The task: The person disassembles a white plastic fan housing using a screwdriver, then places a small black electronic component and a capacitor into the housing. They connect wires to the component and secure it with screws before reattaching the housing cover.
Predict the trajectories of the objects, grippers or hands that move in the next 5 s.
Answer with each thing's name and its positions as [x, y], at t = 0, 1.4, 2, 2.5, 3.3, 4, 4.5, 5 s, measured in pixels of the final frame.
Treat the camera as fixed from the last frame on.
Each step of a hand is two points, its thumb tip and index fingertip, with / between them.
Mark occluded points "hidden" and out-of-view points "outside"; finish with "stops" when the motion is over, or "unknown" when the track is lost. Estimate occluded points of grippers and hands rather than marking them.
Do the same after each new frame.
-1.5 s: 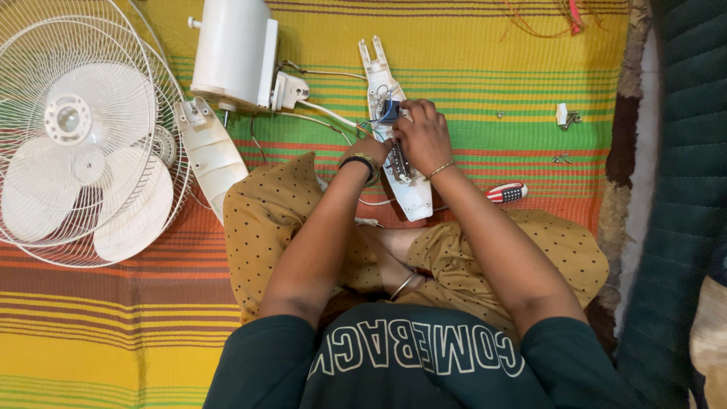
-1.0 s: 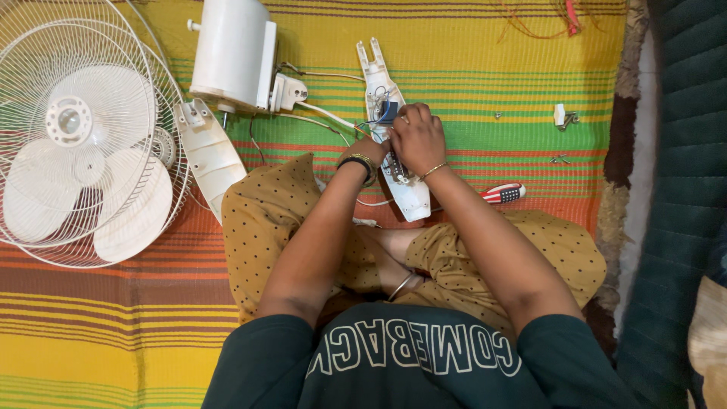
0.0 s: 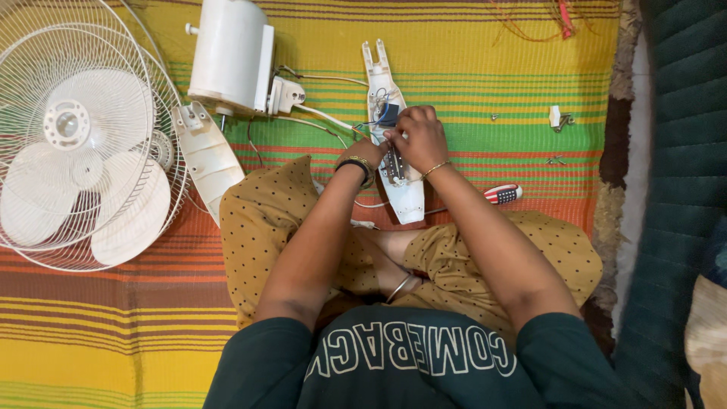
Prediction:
white plastic fan switch housing: [392, 136] [394, 140] [399, 151] [399, 151] [399, 151] [410, 141] stops
left hand: [391, 142]/[370, 151] [390, 149]/[377, 155] [382, 137]/[372, 128] [253, 120]/[246, 90] [380, 140]/[377, 128] [398, 183]/[398, 189] [410, 178]/[403, 183] [412, 172]/[404, 179]
right hand: [389, 136]/[400, 134] [548, 98]/[586, 55] [498, 113]/[513, 114] [494, 121]/[505, 126] [483, 137]/[485, 129] [425, 179]/[430, 171] [424, 184]/[424, 177] [421, 187]/[419, 177]

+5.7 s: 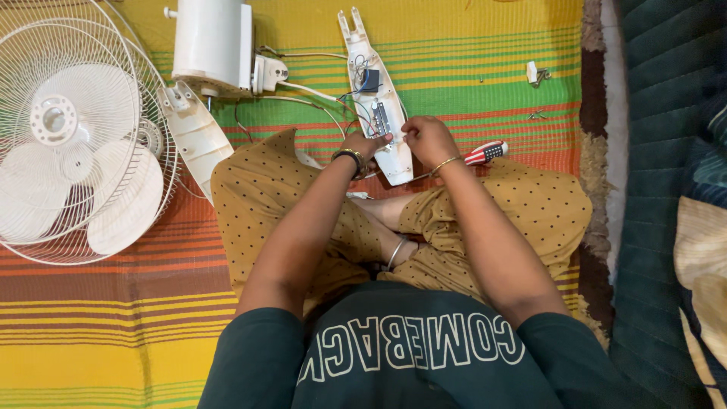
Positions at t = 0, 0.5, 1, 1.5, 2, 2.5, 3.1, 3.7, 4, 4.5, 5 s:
left hand: [393, 137]/[380, 147] [393, 137]/[378, 147] [393, 137]/[378, 149] [389, 148]/[379, 150] [390, 149]/[379, 151] [388, 153]/[378, 159] [391, 151]/[380, 159] [387, 149]/[379, 159] [385, 147]/[378, 157] [388, 147]/[383, 154] [394, 142]/[383, 148]
right hand: [406, 138]/[406, 131] [399, 147]/[398, 140] [395, 149]/[397, 144] [395, 151]/[394, 145] [395, 149]/[394, 147] [392, 151]/[397, 149] [402, 152]/[400, 152] [396, 154]/[397, 148] [394, 154]/[397, 149] [397, 148]/[406, 144] [398, 151]/[400, 146]

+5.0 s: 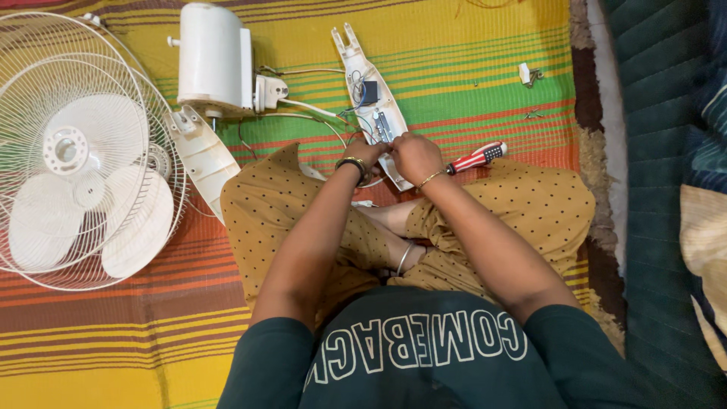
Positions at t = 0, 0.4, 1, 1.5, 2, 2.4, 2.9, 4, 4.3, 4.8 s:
right hand: [395, 153]/[396, 149] [402, 154]/[397, 153] [397, 155]/[398, 150] [405, 156]/[411, 146] [398, 151]/[400, 147] [404, 148]/[404, 148] [401, 164]/[405, 155] [403, 154]/[404, 149] stops

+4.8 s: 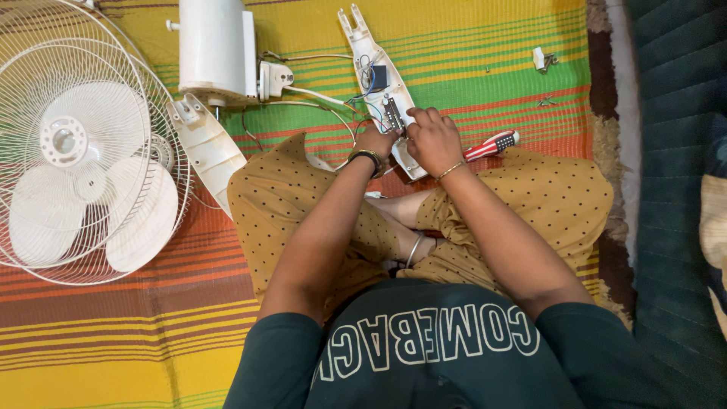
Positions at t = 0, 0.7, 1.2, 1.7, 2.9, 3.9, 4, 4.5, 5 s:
left hand: [401, 131]/[382, 133] [400, 132]/[380, 136] [400, 134]/[382, 138] [398, 135]/[380, 138] [400, 135]/[379, 135] [396, 136]/[380, 138] [397, 136]/[382, 139] [398, 139]/[388, 139] [397, 157]/[393, 149]
right hand: [413, 143]/[414, 135] [407, 142]/[409, 139] [402, 143]/[411, 138] [408, 145]/[409, 140] [409, 142]/[410, 140] [404, 147]/[407, 140] [403, 147]/[406, 142] [497, 130]/[524, 116] [485, 145]/[494, 145]

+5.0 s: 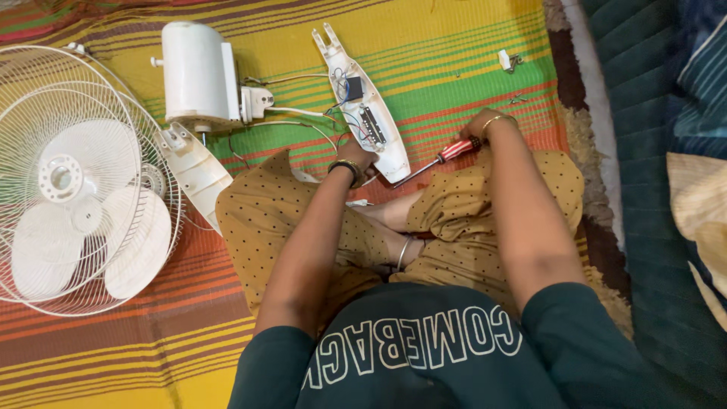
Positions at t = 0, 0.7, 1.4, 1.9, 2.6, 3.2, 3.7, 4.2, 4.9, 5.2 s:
white plastic fan switch housing: [362, 107] [360, 101] [354, 98] [354, 98] [353, 91] [356, 91] [350, 89] stops
screwdriver with American flag handle: [457, 150] [464, 104] [416, 96] [392, 108] [396, 113] [395, 114] [391, 110] [396, 116] [400, 112] [388, 118]
left hand: [377, 158]/[373, 151] [372, 153]/[353, 141] [409, 195]/[402, 189] [353, 92]/[357, 83] [381, 127]/[390, 119] [378, 128]/[390, 121] [387, 128]/[389, 106] [398, 137]/[395, 103] stops
right hand: [461, 139]/[470, 138] [475, 83]/[491, 60] [426, 86]/[434, 66] [399, 107]/[410, 96] [393, 107]/[402, 94] [386, 106]/[392, 90] [365, 105]/[383, 79] [378, 125]/[412, 98] [386, 118]/[420, 98] [395, 119]/[393, 94]

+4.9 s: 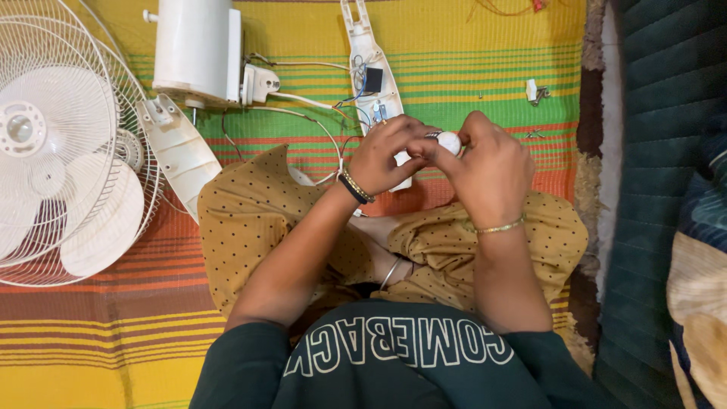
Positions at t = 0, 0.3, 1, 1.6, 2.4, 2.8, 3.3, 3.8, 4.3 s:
screwdriver with American flag handle: [437, 142] [425, 149] [426, 151] [420, 170] [419, 165] [414, 157] [423, 155] [409, 157] [422, 153]
left hand: [426, 163]/[433, 132] [425, 165]/[431, 134] [424, 162]/[428, 138] [445, 184]/[436, 155] [421, 174]/[420, 143] [419, 170]/[414, 138] [419, 169]/[417, 141] [401, 166]/[406, 149] [409, 166]/[418, 139]
right hand: [423, 148]/[463, 134] [439, 160]/[443, 133] [420, 158]/[439, 136] [424, 185]/[430, 156] [417, 180]/[424, 148] [418, 176]/[422, 142] [420, 175]/[435, 153] [410, 177]/[412, 149] [401, 162]/[431, 136]

